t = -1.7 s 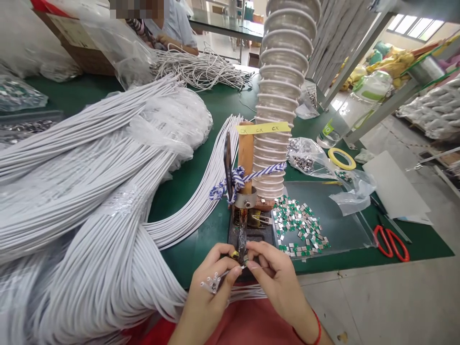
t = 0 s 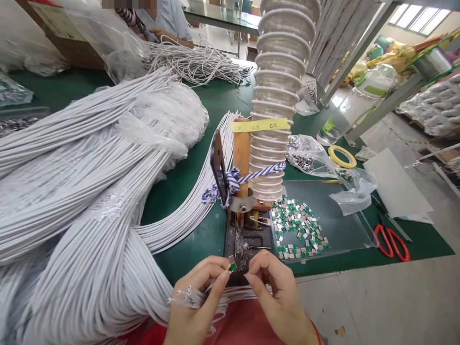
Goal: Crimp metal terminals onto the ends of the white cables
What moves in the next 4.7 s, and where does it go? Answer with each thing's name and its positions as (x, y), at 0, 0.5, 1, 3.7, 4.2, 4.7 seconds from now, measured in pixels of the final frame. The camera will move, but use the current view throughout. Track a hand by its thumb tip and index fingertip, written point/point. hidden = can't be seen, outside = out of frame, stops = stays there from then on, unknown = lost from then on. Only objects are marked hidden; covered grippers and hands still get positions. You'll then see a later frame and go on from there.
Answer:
bunch of white cables: (188, 298) (196, 331) (201, 319) hidden (189, 337) (191, 334)
small green circuit board connector: (232, 268) (246, 295) hidden hidden hidden hidden
white cable: (214, 283) (235, 301) hidden hidden hidden hidden
left hand: (227, 272)/(230, 290) (228, 295)/(239, 304) (219, 297)/(244, 329) unknown
right hand: (248, 275)/(250, 284) (256, 292)/(255, 306) (269, 321)/(266, 330) (275, 296)/(267, 296) (273, 299)/(267, 299) (269, 296)/(263, 294)

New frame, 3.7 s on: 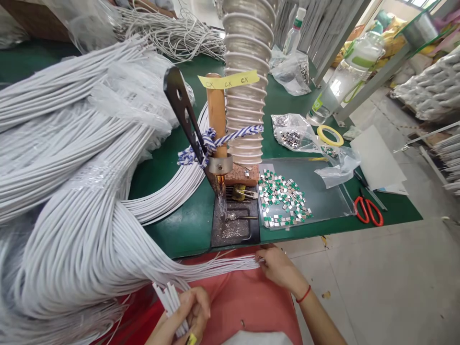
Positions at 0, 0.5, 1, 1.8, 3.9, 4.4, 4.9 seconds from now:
bunch of white cables: hidden (179, 294) (181, 292) (224, 311) (191, 276) (186, 248) (184, 252)
white cable: hidden hidden hidden hidden (225, 259) (214, 246) (215, 249)
right hand: (263, 265)/(256, 265) (262, 267)/(256, 268) (258, 265)/(252, 264) (248, 288)/(251, 297) (231, 252)/(232, 263) (230, 244)/(224, 250) (233, 253)/(230, 264)

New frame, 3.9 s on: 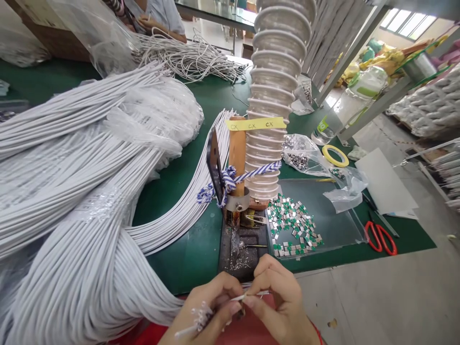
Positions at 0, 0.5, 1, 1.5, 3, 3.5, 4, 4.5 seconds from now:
bunch of white cables: (200, 318) (195, 283) (193, 288) (194, 287) (194, 283) (191, 283) stops
small green circuit board connector: hidden hidden hidden (287, 244) (240, 268) (238, 268) stops
white cable: (237, 299) (225, 281) (225, 285) (224, 282) (217, 277) (214, 275) stops
left hand: (238, 302)/(240, 313) (236, 276)/(235, 292) (237, 282)/(236, 296) (232, 278)/(238, 291) (232, 270)/(234, 285) (228, 267)/(229, 281) stops
right hand: (247, 294)/(246, 306) (242, 279)/(236, 287) (245, 290)/(242, 304) (291, 241)/(291, 248) (246, 273)/(237, 267) (250, 263)/(249, 272) (244, 264)/(242, 275) (238, 274)/(242, 274)

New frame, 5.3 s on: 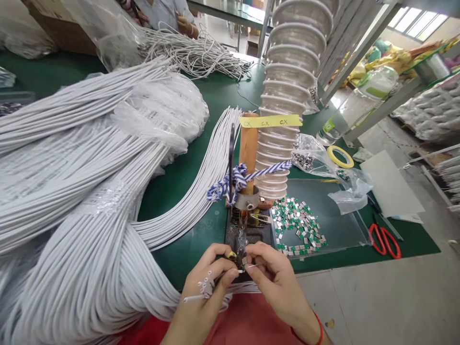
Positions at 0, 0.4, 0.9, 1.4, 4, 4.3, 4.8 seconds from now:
bunch of white cables: (205, 287) (203, 289) (202, 283) (198, 281) (204, 334) (204, 305) (207, 316)
white cable: hidden hidden hidden hidden (243, 305) (235, 288) (242, 302)
left hand: (234, 266)/(239, 282) (235, 270)/(241, 283) (235, 266)/(239, 286) (233, 264)/(237, 279) (247, 298)/(241, 327) (244, 285)/(237, 311) (245, 298)/(240, 321)
right hand: (247, 267)/(238, 257) (246, 272)/(240, 263) (250, 265)/(255, 267) (247, 263)/(246, 274) (245, 308)/(243, 314) (252, 289)/(240, 299) (261, 294)/(251, 307)

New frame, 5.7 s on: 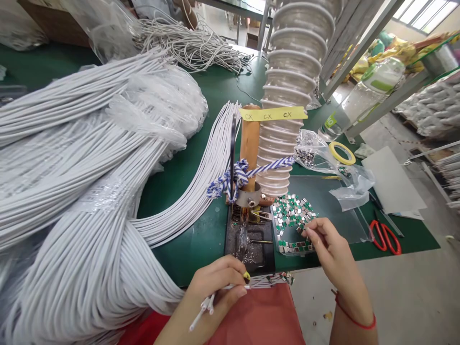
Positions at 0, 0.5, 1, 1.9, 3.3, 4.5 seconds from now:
bunch of white cables: (207, 305) (205, 298) (206, 294) (203, 292) (206, 297) (204, 285)
small green circuit board connector: (304, 233) (248, 269) (245, 265) (245, 263) (243, 267) (242, 262)
white cable: (231, 287) (227, 280) (225, 279) (222, 275) (225, 278) (222, 270)
left hand: (242, 283)/(245, 301) (238, 274)/(241, 286) (237, 270)/(241, 283) (233, 264)/(239, 275) (236, 270)/(241, 286) (234, 262)/(237, 282)
right hand: (307, 232)/(306, 238) (253, 268)/(250, 273) (249, 268)/(247, 269) (253, 258)/(253, 269) (248, 266)/(243, 268) (251, 261)/(251, 270)

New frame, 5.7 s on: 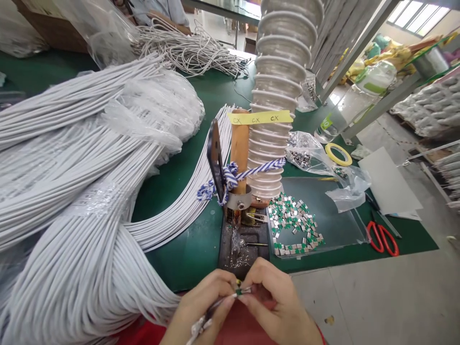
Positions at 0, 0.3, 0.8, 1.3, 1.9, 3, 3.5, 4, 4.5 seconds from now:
bunch of white cables: (201, 326) (212, 338) (204, 329) (202, 310) (213, 326) (198, 294) (195, 298) (196, 298) (200, 296)
small green circuit board connector: (239, 291) (246, 304) (249, 306) hidden hidden hidden hidden hidden hidden
white cable: (221, 301) (239, 308) (238, 326) (264, 313) hidden hidden hidden hidden hidden
left hand: (235, 295)/(239, 311) (244, 306)/(250, 333) (245, 304)/(256, 313) (230, 288)/(238, 317) (241, 306)/(252, 333) (239, 276)/(241, 289) (237, 281)/(240, 290) (238, 279)/(240, 287) (237, 278)/(243, 289)
right hand: (243, 296)/(243, 301) (257, 304)/(255, 307) (252, 308)/(254, 319) (283, 313)/(290, 323) (242, 332)/outside (243, 280)/(239, 284) (243, 285)/(240, 294) (243, 285)/(243, 297) (253, 284)/(246, 296)

